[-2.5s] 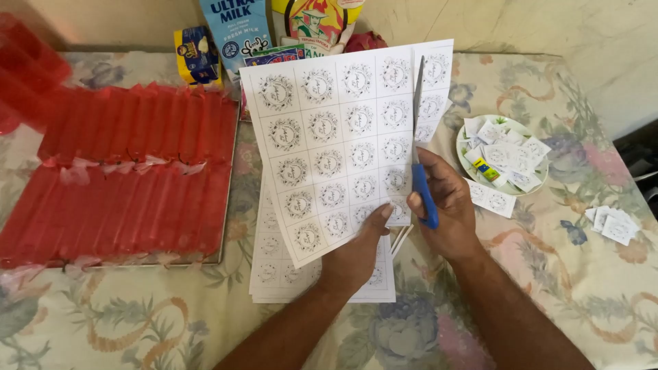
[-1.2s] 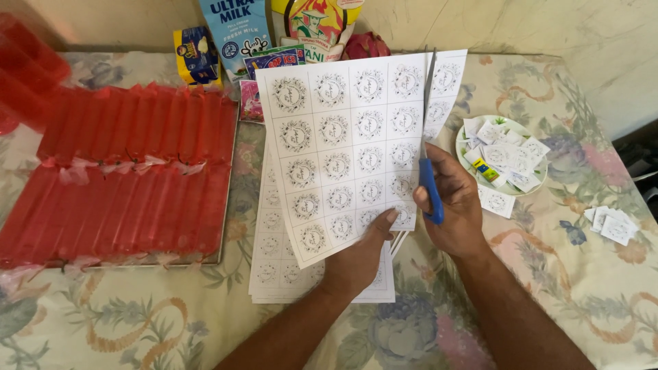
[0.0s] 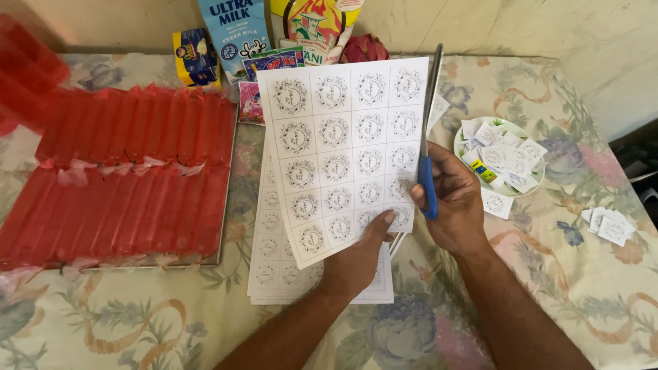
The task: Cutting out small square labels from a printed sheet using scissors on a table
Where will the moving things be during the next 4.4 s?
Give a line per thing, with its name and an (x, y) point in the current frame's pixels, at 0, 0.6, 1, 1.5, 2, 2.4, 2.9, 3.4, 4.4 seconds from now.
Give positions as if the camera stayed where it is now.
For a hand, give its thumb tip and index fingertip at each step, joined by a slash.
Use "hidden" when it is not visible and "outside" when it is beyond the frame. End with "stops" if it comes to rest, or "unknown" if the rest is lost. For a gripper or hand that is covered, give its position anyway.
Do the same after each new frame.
blue-handled scissors: (425, 150) (447, 140) (449, 139) (407, 159) (376, 187) stops
printed label sheet: (347, 154) (376, 131) (374, 129) (268, 87) (245, 79) (264, 83) stops
left hand: (393, 217)/(386, 206) (312, 195)/(328, 188) (346, 192)/(344, 185) (288, 146)/(277, 133) (272, 146)/(263, 134) (286, 148)/(275, 133) stops
right hand: (406, 186)/(418, 144) (418, 175)/(442, 134) (421, 176)/(444, 134) (407, 195)/(400, 154) (389, 224)/(371, 186) stops

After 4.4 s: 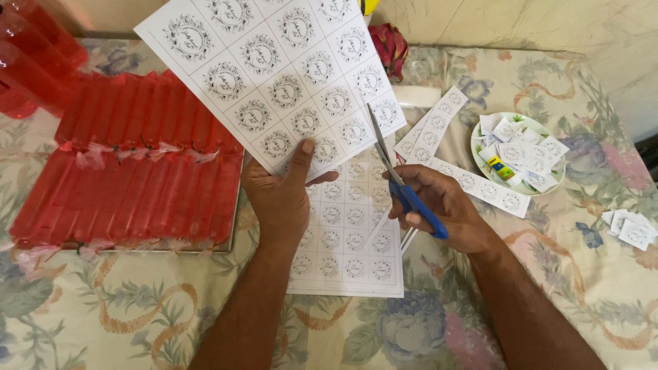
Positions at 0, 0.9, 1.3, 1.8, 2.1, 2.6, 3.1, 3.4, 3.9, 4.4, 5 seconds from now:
printed label sheet: (283, 71) (283, 71) (283, 71) (282, 70) (281, 70) (280, 69) (279, 69) (279, 69) (280, 69) (300, 78) (298, 77)

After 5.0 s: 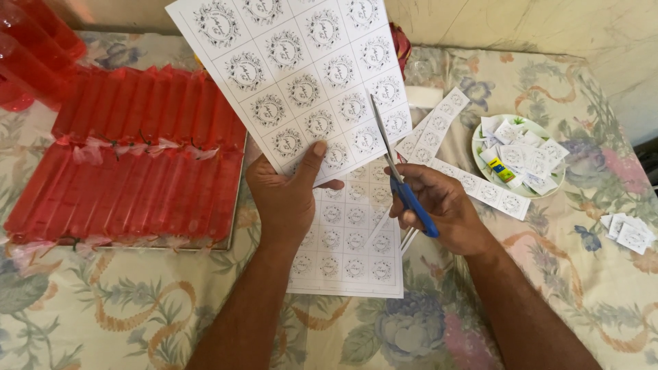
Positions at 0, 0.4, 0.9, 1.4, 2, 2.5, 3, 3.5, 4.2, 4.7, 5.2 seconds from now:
blue-handled scissors: (397, 173) (397, 172) (398, 172) (401, 169) (400, 168) (400, 167) (409, 164) (408, 163) (407, 164) (412, 162) (414, 162)
printed label sheet: (303, 74) (303, 74) (309, 76) (321, 82) (320, 81) (319, 81) (336, 92) (335, 91) (335, 91) (343, 93) (347, 94)
left hand: (319, 131)/(312, 124) (318, 132)/(313, 125) (324, 142)/(319, 134) (331, 148)/(327, 142) (332, 147)/(327, 141) (333, 147)/(329, 143) (348, 154)/(344, 149) (346, 154)/(344, 149) (346, 152)/(343, 150) (349, 159)/(346, 156) (352, 162)/(349, 161)
right hand: (402, 216)/(391, 172) (401, 217)/(392, 172) (402, 216)/(393, 171) (406, 214)/(396, 167) (405, 214)/(397, 168) (404, 213)/(397, 168) (411, 210)/(402, 164) (410, 208)/(402, 162) (409, 207)/(402, 162) (413, 207)/(404, 161) (415, 204)/(406, 159)

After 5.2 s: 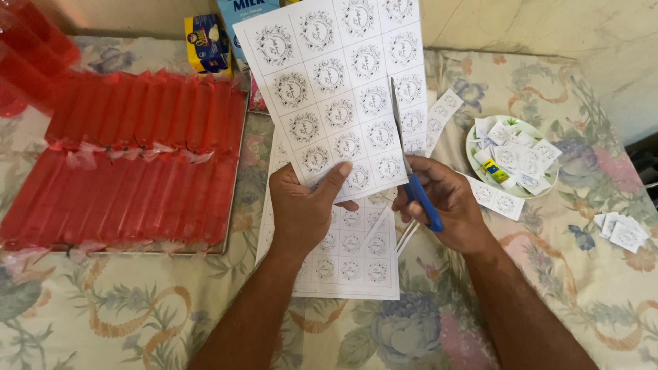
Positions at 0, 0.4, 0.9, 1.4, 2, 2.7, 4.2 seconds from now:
blue-handled scissors: (407, 164) (406, 163) (411, 162) (414, 161) (412, 160) (413, 159) (424, 154)
printed label sheet: (339, 98) (338, 96) (349, 102) (352, 103) (350, 102) (353, 103) (371, 110)
left hand: (346, 165)/(343, 164) (346, 164)/(343, 162) (353, 166)/(350, 167) (355, 167)/(354, 170) (358, 164)/(355, 169) (357, 168)/(356, 173) (371, 175)/(367, 178)
right hand: (409, 206)/(400, 162) (407, 206)/(400, 161) (411, 206)/(404, 160) (415, 204)/(407, 161) (413, 204)/(406, 159) (412, 202)/(407, 159) (421, 196)/(415, 152)

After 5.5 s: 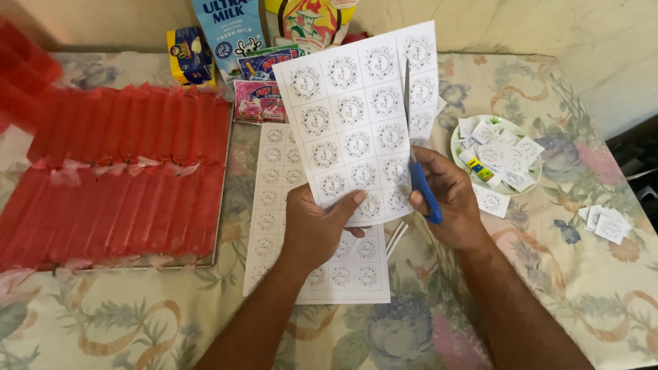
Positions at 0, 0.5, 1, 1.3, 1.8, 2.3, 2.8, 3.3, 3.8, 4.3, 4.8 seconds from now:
blue-handled scissors: (412, 154) (411, 153) (416, 152) (416, 151) (420, 149) (423, 147) (429, 145) stops
printed label sheet: (360, 125) (359, 126) (365, 130) (366, 131) (368, 135) (370, 138) (373, 143) stops
strip of printed labels: (423, 90) (421, 90) (428, 93) (429, 94) (432, 97) (437, 100) stops
left hand: (363, 188)/(359, 192) (362, 189)/(359, 192) (365, 191)/(362, 195) (366, 192)/(363, 195) (368, 194)/(365, 198) (370, 197)/(368, 199) (373, 200)/(372, 203) (375, 203)/(374, 205) stops
right hand: (404, 193)/(401, 147) (402, 194)/(401, 148) (408, 189)/(406, 144) (410, 189)/(410, 148) (409, 186)/(410, 142) (409, 185)/(415, 142) (417, 181)/(422, 139) (421, 180)/(424, 140) (420, 181)/(422, 136) stops

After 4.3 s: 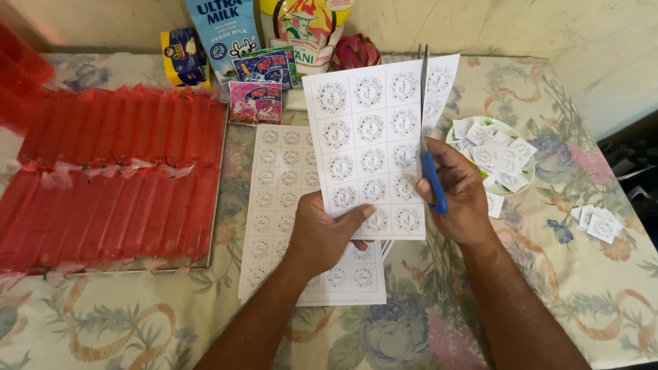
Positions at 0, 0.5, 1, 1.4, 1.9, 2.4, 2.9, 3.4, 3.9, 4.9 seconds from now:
blue-handled scissors: (424, 144) (422, 144) (421, 141) (387, 166) (353, 205) (359, 190) (355, 197) (349, 200) stops
printed label sheet: (370, 149) (369, 149) (351, 143) (283, 112) (247, 124) (219, 99) (198, 105) (264, 115) (258, 114) (259, 114)
strip of printed labels: (437, 105) (435, 102) (418, 148) stops
left hand: (371, 205)/(370, 206) (371, 206)/(370, 207) (360, 196)/(359, 198) (314, 170)/(311, 164) (288, 162)/(277, 159) (264, 153)/(254, 141) (246, 145)/(239, 137) (290, 155)/(282, 143) stops
right hand: (411, 178)/(416, 137) (410, 180)/(416, 141) (415, 180)/(417, 141) (391, 206)/(384, 166) (368, 237)/(351, 203) (369, 223)/(356, 193) (369, 232)/(352, 200) (368, 238)/(346, 203) stops

